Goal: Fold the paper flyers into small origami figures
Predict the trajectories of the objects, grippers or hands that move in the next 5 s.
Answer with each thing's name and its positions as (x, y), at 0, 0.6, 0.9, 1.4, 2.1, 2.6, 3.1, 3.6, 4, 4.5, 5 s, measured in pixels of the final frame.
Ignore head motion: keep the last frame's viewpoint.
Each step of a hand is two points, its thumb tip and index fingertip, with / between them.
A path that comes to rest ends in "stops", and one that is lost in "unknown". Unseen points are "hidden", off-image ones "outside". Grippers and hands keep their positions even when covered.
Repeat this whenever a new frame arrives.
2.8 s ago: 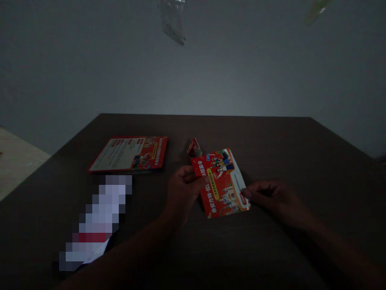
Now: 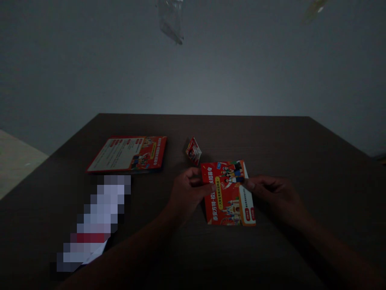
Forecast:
red and white paper flyer: (227, 193) (230, 195) (230, 197) (232, 200) (232, 200) (233, 202) (229, 198) (228, 193) (230, 191) (231, 188) (227, 198)
left hand: (217, 185)/(207, 175) (220, 188)/(209, 178) (220, 189)/(209, 180) (222, 191)/(212, 180) (223, 193)/(213, 182) (224, 193)/(214, 183) (221, 190)/(210, 181) (218, 187)/(209, 179) (217, 185)/(209, 179) (214, 184)/(211, 185) (210, 192)/(210, 182)
right hand: (246, 184)/(239, 184) (248, 182)/(245, 186) (249, 181)/(245, 186) (252, 178)/(246, 182) (253, 176)/(249, 180) (255, 176)/(252, 177) (248, 182)/(242, 176) (243, 186)/(240, 182) (245, 185)/(244, 181) (246, 181)/(245, 174) (239, 189)/(237, 174)

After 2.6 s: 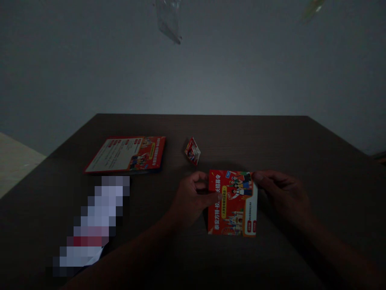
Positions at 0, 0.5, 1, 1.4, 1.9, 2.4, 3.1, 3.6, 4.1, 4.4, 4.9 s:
red and white paper flyer: (232, 203) (229, 199) (227, 195) (229, 193) (231, 189) (227, 199) (228, 203) (224, 203) stops
left hand: (224, 195)/(213, 184) (221, 191)/(210, 182) (218, 188)/(209, 180) (217, 187)/(208, 180) (213, 185)/(210, 186) (210, 193)/(210, 183) (229, 215)/(235, 205) (218, 211)/(229, 199) stops
right hand: (254, 177)/(251, 178) (247, 183)/(242, 177) (242, 188)/(239, 183) (245, 186)/(243, 182) (245, 182)/(244, 175) (238, 190)/(236, 175) (236, 194)/(235, 193) (232, 198)/(230, 200) (235, 206)/(228, 196) (234, 203)/(226, 193) (235, 225)/(227, 177)

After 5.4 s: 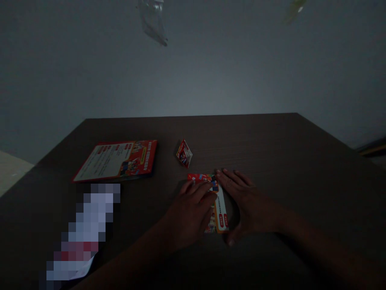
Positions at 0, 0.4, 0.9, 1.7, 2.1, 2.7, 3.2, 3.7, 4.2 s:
red and white paper flyer: (217, 204) (218, 202) (212, 197) (212, 197) (214, 197) (212, 198) (209, 195) (212, 191) (206, 178)
left hand: (211, 210)/(220, 200) (222, 242)/(222, 206) (218, 239)/(222, 214) (207, 225)/(218, 213) (209, 223)/(218, 213) (208, 224)/(216, 214) (208, 220)/(217, 211) (209, 210)/(218, 196) (192, 199)/(192, 184)

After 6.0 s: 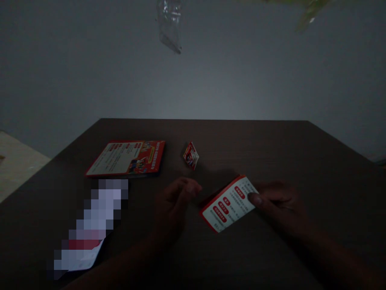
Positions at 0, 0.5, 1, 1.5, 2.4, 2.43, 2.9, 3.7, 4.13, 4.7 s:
red and white paper flyer: (230, 203) (223, 216) (225, 219) (228, 221) (231, 221) (231, 221) (231, 222) (230, 219) (235, 211) (233, 208)
left hand: (192, 184)/(197, 196) (224, 202)/(228, 201) (223, 202)/(229, 204) (225, 206)/(229, 201) (225, 206)/(232, 206) (225, 207)/(232, 206) (226, 207)/(231, 205) (224, 205)/(230, 207) (226, 207)/(233, 208) (228, 207)/(235, 208)
right hand: (251, 199)/(249, 215) (241, 217)/(238, 227) (247, 215)/(245, 227) (248, 214)/(251, 230) (247, 214)/(252, 233) (247, 214)/(251, 232) (248, 214)/(250, 232) (248, 220)/(245, 216) (237, 213)/(234, 207) (241, 209)/(236, 210)

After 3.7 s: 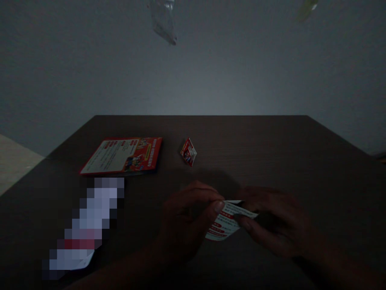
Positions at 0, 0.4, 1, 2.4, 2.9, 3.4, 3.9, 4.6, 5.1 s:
red and white paper flyer: (227, 220) (231, 212) (229, 209) (229, 204) (228, 202) (229, 204) (226, 198) (225, 205) (226, 198)
left hand: (221, 206)/(226, 208) (222, 208)/(229, 210) (224, 208)/(232, 209) (218, 205)/(224, 208) (217, 202)/(224, 206) (217, 204)/(222, 210) (216, 201)/(221, 205) (213, 199)/(217, 203) (215, 206)/(219, 193)
right hand: (245, 221)/(242, 217) (234, 214)/(230, 209) (238, 210)/(232, 212) (245, 210)/(244, 211) (244, 211)/(246, 212) (245, 213)/(248, 211) (248, 213)/(250, 214) (250, 209)/(247, 206) (250, 211)/(246, 211)

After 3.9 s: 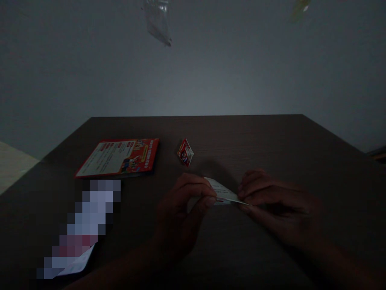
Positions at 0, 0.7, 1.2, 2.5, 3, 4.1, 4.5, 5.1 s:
left hand: (212, 197)/(217, 201) (209, 196)/(213, 199) (211, 202)/(215, 189) (220, 211)/(232, 215) (218, 211)/(228, 216) (220, 209)/(231, 213) (223, 211)/(231, 209) (223, 212)/(232, 210)
right hand: (244, 209)/(245, 209) (245, 204)/(242, 201) (246, 206)/(241, 205) (236, 211)/(232, 211) stops

